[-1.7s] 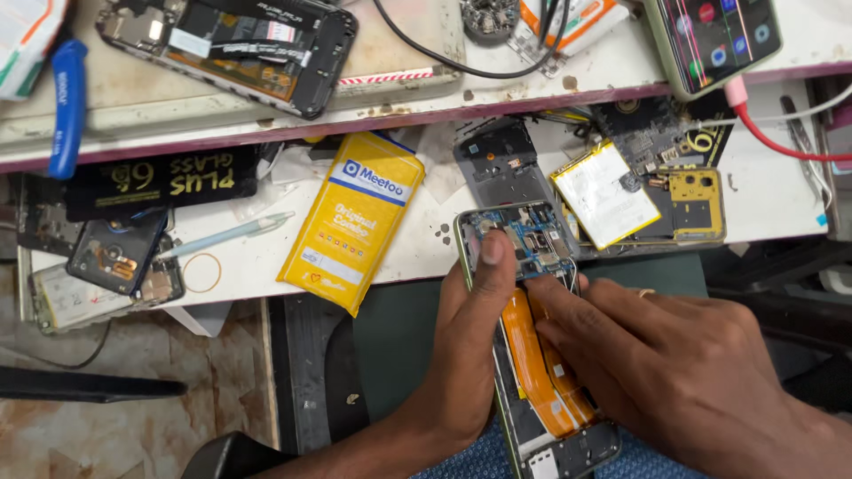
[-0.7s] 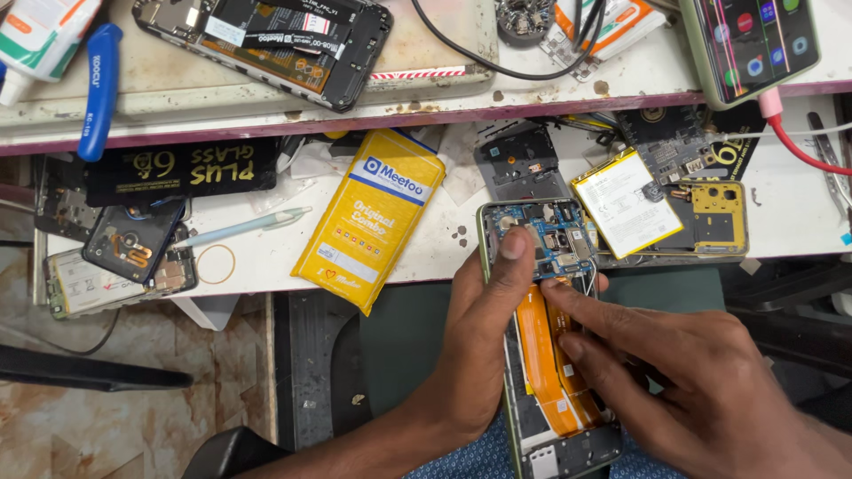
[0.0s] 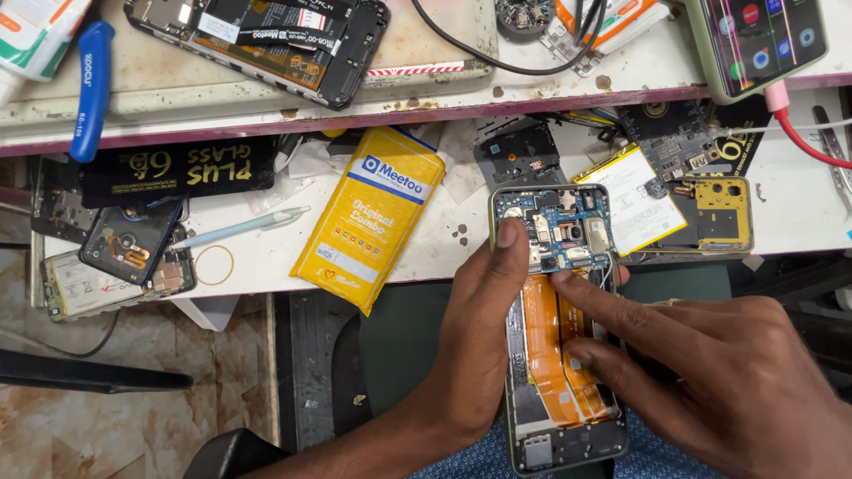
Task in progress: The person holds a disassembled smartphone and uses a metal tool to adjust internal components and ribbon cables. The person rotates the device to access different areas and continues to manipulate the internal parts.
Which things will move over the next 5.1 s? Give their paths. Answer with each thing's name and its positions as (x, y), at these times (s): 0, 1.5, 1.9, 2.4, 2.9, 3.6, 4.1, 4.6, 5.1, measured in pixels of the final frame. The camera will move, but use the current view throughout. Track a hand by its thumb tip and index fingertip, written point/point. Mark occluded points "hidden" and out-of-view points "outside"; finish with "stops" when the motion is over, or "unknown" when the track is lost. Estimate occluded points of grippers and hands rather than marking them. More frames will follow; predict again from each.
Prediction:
opened green smartphone with orange ribbon cables: (556, 330) (555, 339) (566, 351) (561, 336) (560, 349) (545, 326) (563, 348) (569, 349) (570, 353)
blue phone motherboard: (556, 232) (559, 240) (596, 256) (586, 232) (573, 247) (544, 231) (574, 250) (577, 256) (578, 262)
left hand: (496, 225)/(579, 231) (498, 237)/(571, 247) (528, 245)/(602, 276) (517, 220)/(601, 240) (501, 225)/(604, 263) (479, 218)/(573, 241) (494, 229)/(606, 255) (508, 233)/(608, 261) (516, 232)/(625, 266)
right hand: (588, 357)/(577, 276) (578, 361)/(574, 312) (586, 342)/(582, 310) (632, 321)/(634, 296) (641, 245)/(635, 234) (606, 351)/(605, 324) (651, 255)/(643, 207) (637, 268)/(630, 208) (633, 281)/(619, 224)

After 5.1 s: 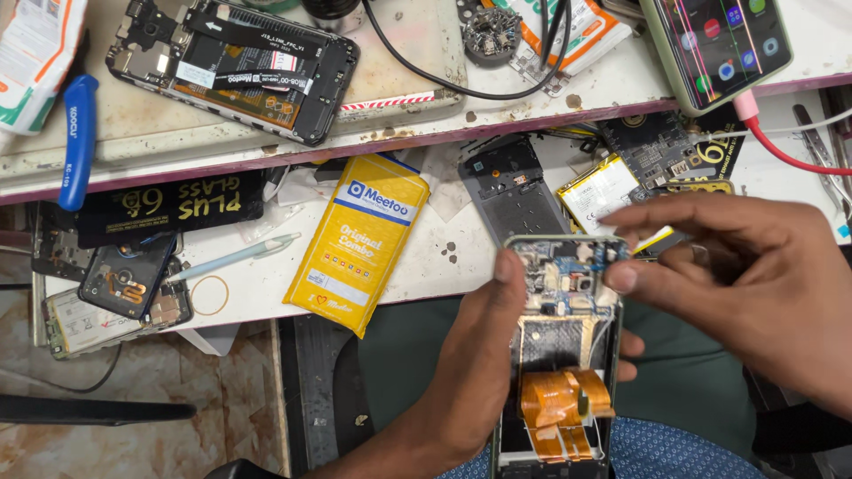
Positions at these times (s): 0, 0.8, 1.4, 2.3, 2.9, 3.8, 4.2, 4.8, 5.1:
opened green smartphone with orange ribbon cables: (562, 367) (549, 358) (548, 360) (564, 334) (559, 324) (566, 328) stops
blue phone motherboard: (568, 274) (558, 268) (549, 267) (569, 255) (567, 245) (567, 246) (570, 252) stops
left hand: (501, 250)/(613, 277) (467, 247)/(582, 271) (470, 251)/(586, 278) (526, 291)/(573, 281) (529, 280)/(567, 280) (534, 284)/(570, 281) (532, 285)/(557, 293) (529, 284)/(561, 288) (548, 290)/(574, 287)
right hand: (623, 292)/(607, 235) (603, 321)/(595, 234) (598, 319)/(632, 226) (609, 286)/(619, 256) (601, 292)/(608, 189) (603, 292)/(599, 195) (606, 299)/(616, 205) (625, 284)/(627, 288) (624, 282)/(626, 284)

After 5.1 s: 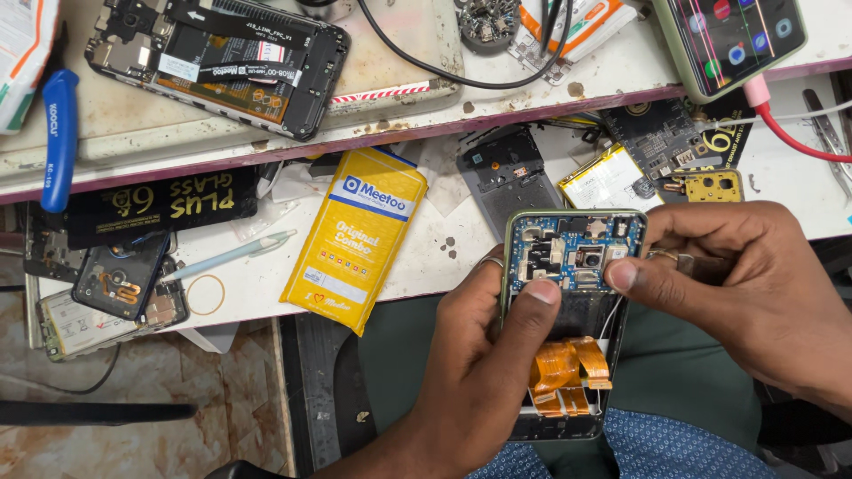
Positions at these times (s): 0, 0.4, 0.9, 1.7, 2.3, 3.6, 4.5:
opened green smartphone with orange ribbon cables: (566, 326) (566, 334) (553, 316) (532, 302) (569, 320) (572, 289) (564, 296)
blue phone motherboard: (574, 251) (572, 250) (553, 243) (514, 218) (577, 247) (589, 263) (578, 254)
left hand: (547, 288)/(574, 283) (533, 283)/(575, 278) (514, 272)/(552, 278) (493, 255)/(531, 270) (539, 288)/(575, 273) (563, 310)/(567, 286) (549, 290)/(557, 284)
right hand: (626, 276)/(627, 278) (624, 269)/(628, 277) (616, 291)/(595, 261) (593, 338)/(579, 198) (602, 297)/(595, 264) (600, 286)/(584, 256) (580, 279)/(581, 256)

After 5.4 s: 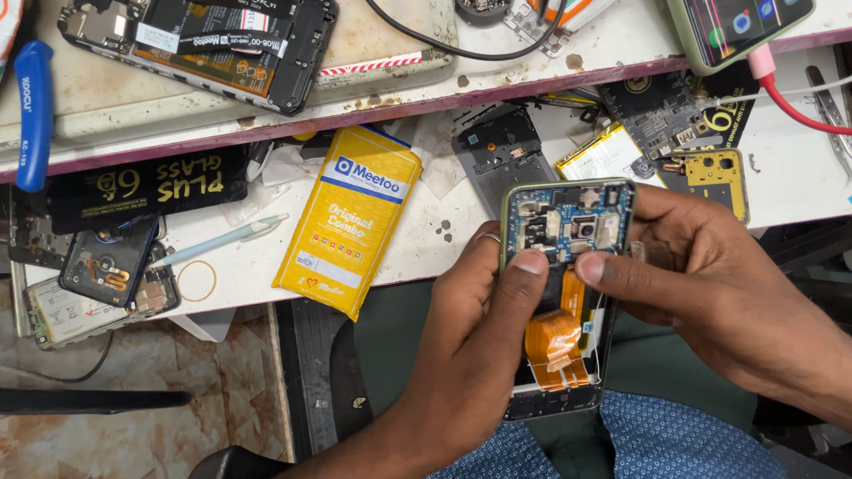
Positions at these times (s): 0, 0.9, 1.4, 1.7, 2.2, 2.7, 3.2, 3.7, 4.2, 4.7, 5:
opened green smartphone with orange ribbon cables: (560, 301) (585, 281) (582, 287) (580, 289) (578, 303) (582, 289) (587, 295) (593, 287) (595, 289) (588, 296) (583, 291)
blue phone motherboard: (568, 224) (604, 214) (600, 220) (596, 223) (591, 237) (594, 234) (600, 249) (603, 238) (607, 243) (600, 243) (589, 224)
left hand: (534, 258)/(568, 254) (563, 274)/(580, 249) (545, 266)/(565, 258) (541, 267)/(566, 261) (536, 276)/(554, 285) (547, 275)/(569, 262) (546, 279)/(557, 281) (558, 285)/(576, 267) (549, 283)/(569, 270) (550, 286)/(565, 272) (548, 275)/(572, 250)
right hand: (587, 264)/(579, 241) (615, 259)/(596, 217) (611, 265)/(593, 227) (607, 270)/(586, 233) (603, 280)/(605, 245) (608, 274)/(595, 231) (613, 290)/(619, 254) (622, 277)/(618, 249) (627, 283)/(630, 250) (617, 285)/(608, 247) (610, 276)/(587, 233)

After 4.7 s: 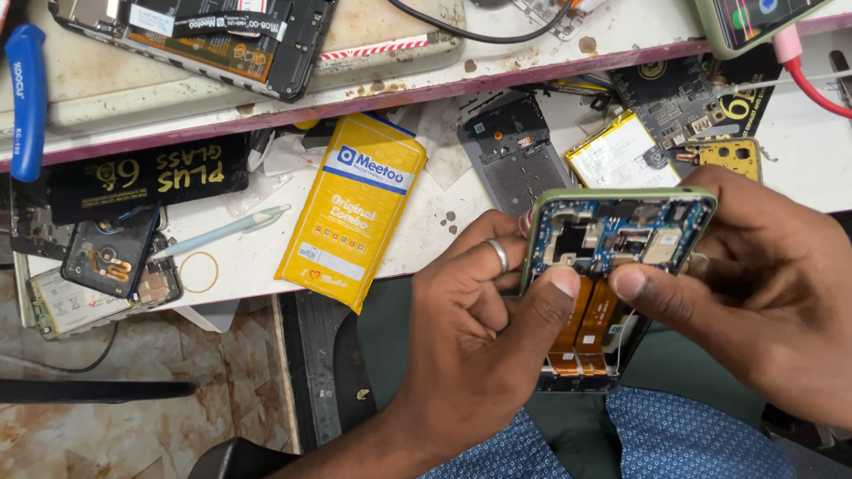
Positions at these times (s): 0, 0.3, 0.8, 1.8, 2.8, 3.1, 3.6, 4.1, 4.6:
opened green smartphone with orange ribbon cables: (603, 290) (598, 285) (602, 283) (577, 283) (549, 277) (555, 279) (578, 275) (589, 261) (565, 294)
blue phone motherboard: (616, 234) (605, 215) (615, 213) (586, 208) (547, 197) (553, 196) (572, 191) (587, 180) (566, 202)
left hand: (565, 279)/(580, 265) (563, 268)/(587, 242) (581, 294)/(589, 240) (583, 292)/(570, 258) (545, 252)/(558, 257) (551, 254)/(567, 256) (582, 287)/(579, 248) (600, 304)/(590, 270) (576, 258)/(591, 275)
right hand: (633, 279)/(624, 239) (626, 270)/(601, 224) (625, 251)/(610, 229) (602, 251)/(604, 249) (557, 326)/(545, 238) (571, 285)/(570, 259) (596, 241)/(576, 234) (601, 241)/(589, 228) (604, 278)/(573, 264)

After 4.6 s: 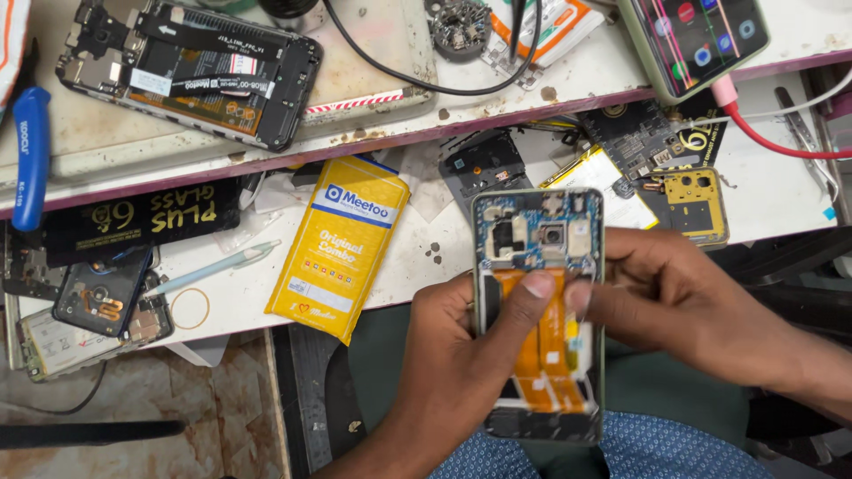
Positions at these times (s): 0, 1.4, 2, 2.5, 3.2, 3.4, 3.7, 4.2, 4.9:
opened green smartphone with orange ribbon cables: (539, 317) (478, 281) (561, 245) (596, 385) (505, 336) (499, 334) (513, 350) (492, 326) (501, 333)
blue phone motherboard: (538, 232) (452, 192) (437, 238) (464, 305) (506, 411) (502, 416) (518, 434) (505, 410) (511, 412)
silver precision screwdriver: hidden hidden hidden hidden hidden hidden hidden (696, 187) (697, 241)
left hand: (545, 284)/(562, 298) (429, 214)/(518, 224) (287, 180)/(450, 161) (594, 324)/(645, 370) (433, 225)/(547, 248) (415, 218)/(561, 252) (424, 244)/(591, 259) (397, 226)/(554, 247) (421, 242)/(549, 252)
right hand: (575, 301)/(548, 287) (589, 259)/(594, 280) (746, 196)/(664, 192) (621, 251)/(635, 278) (768, 174)/(775, 162) (734, 252)/(746, 246) (568, 326)/(561, 316) (655, 215)/(699, 135) (647, 250)/(726, 204)

